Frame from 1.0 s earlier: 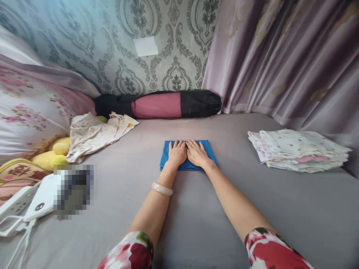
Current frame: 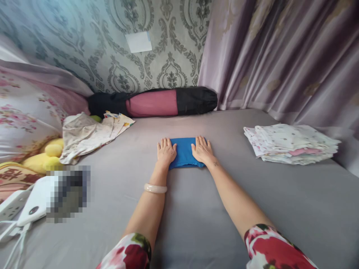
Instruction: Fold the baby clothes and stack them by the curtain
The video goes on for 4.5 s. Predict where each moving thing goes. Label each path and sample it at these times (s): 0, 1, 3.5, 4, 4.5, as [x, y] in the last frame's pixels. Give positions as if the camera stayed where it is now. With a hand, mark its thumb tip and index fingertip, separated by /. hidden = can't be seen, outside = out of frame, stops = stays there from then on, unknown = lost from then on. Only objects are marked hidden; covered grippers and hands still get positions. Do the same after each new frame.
left hand: [175, 144]/[168, 138] [170, 144]/[166, 138] [143, 140]/[144, 141] [140, 142]/[139, 140] [138, 143]/[137, 140]
right hand: [193, 144]/[197, 137] [198, 142]/[201, 136] [165, 147]/[169, 139] [165, 147]/[169, 139] unknown

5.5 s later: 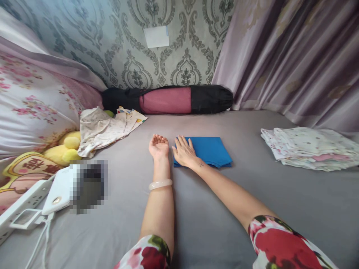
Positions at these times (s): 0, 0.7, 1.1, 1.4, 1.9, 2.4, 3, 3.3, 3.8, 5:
folded blue garment: [203, 151] [203, 151] [203, 151] [203, 151] [203, 151] [203, 151] [203, 151] [203, 151] [205, 153] [210, 156]
left hand: [155, 136]/[157, 137] [170, 133]/[172, 133] [186, 139]/[186, 137] [188, 140]/[191, 138] [193, 147]/[192, 139] [193, 147]/[192, 140] [194, 147]/[192, 140] [191, 145]/[190, 139] [176, 143]/[174, 144] [186, 146]/[180, 146]
right hand: [174, 148]/[176, 140] [185, 143]/[188, 136] [188, 144]/[191, 137] [195, 143]/[197, 136] [198, 145]/[200, 138] [209, 144]/[212, 137] [203, 150]/[207, 141] [202, 151]/[206, 143] [224, 141]/[220, 142] [222, 150]/[225, 151]

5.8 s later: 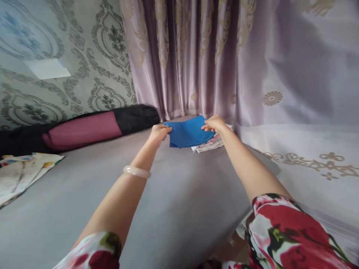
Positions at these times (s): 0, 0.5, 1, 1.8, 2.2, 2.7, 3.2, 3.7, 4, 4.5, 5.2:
folded blue garment: [189, 132] [211, 121] [213, 125] [207, 129] [208, 129] [213, 127] stops
white long-sleeved baby shirt: [20, 176] [20, 176] [20, 176] [20, 176] [20, 176] [20, 176] [20, 176] [20, 176] [20, 176] [20, 176] outside
left hand: [172, 129]/[170, 131] [196, 122]/[196, 123] [197, 127]/[197, 128] [197, 132]/[197, 134] [181, 141]/[181, 143] [126, 170]/[125, 170] [97, 185]/[95, 189] [92, 189]/[97, 187] [89, 189]/[94, 189] outside outside
right hand: [203, 124]/[203, 125] [224, 110]/[223, 113] [223, 117]/[223, 118] [218, 122]/[221, 123] [216, 121]/[218, 122] [198, 126]/[201, 124] [197, 129]/[198, 125] [170, 153]/[170, 143] [146, 167]/[146, 161] [141, 172]/[144, 164] [141, 172]/[143, 165]

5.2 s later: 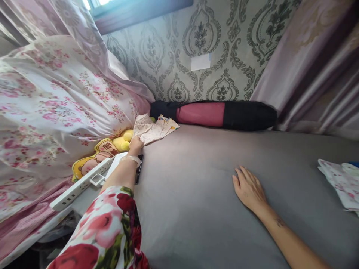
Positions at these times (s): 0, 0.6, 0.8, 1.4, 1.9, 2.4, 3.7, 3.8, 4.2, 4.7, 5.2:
white long-sleeved baby shirt: [153, 130] [152, 133] [166, 139] [200, 150] [225, 161] [221, 160] [249, 162] [252, 158] [251, 138] [246, 125] [235, 137]
left hand: [143, 143]/[142, 141] [163, 128]/[162, 126] [184, 128]/[185, 125] [227, 143]/[230, 141] [260, 159]/[268, 153] [228, 143]/[232, 139] [213, 124]/[207, 125] [214, 125]/[208, 124] [219, 104]/[222, 105] [219, 112]/[218, 118] [214, 108]/[213, 111]
right hand: [235, 177]/[235, 170] [235, 177]/[235, 170] [235, 177]/[235, 170] [239, 176]/[233, 170] [240, 176]/[239, 164] [241, 175]/[236, 170] [316, 144]/[310, 135] [330, 139]/[321, 133] [348, 104]/[335, 107] [310, 114]/[306, 117] [295, 107]/[292, 112]

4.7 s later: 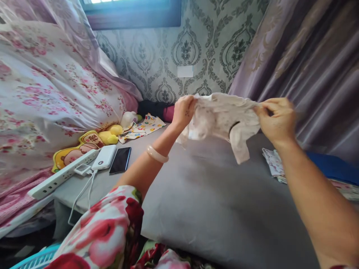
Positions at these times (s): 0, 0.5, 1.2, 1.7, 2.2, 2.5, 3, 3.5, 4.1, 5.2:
white long-sleeved baby shirt: [216, 120] [209, 128] [219, 127] [212, 128] [217, 147] [210, 165] [206, 166] [204, 167] stops
left hand: [197, 108]/[197, 113] [194, 105]/[193, 108] [191, 103]/[189, 107] [189, 99]/[191, 100] [182, 104]/[184, 104] [189, 120]/[189, 121] [191, 133]/[192, 135] [191, 135]/[191, 137] [191, 137]/[190, 138] [193, 141]/[190, 140]
right hand: [248, 111]/[247, 113] [241, 107]/[241, 110] [241, 105]/[240, 109] [245, 105]/[243, 106] [268, 115]/[264, 113] [244, 127]/[243, 128] [232, 140]/[231, 140] [225, 142]/[223, 142] [220, 143]/[220, 144] [214, 143]/[215, 143]

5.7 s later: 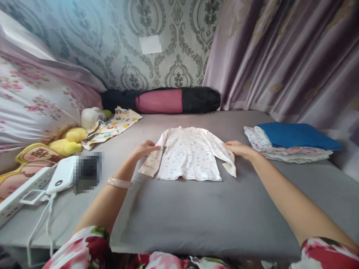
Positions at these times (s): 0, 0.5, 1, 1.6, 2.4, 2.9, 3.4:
left hand: [162, 147]/[156, 149] [145, 156]/[142, 157] [131, 134]/[133, 132] [141, 138]/[139, 137] unknown
right hand: [222, 145]/[222, 150] [231, 157]/[232, 158] [243, 133]/[241, 132] [232, 142]/[230, 143] [220, 175]/[228, 182] [197, 155]/[196, 159] [170, 148]/[172, 142]

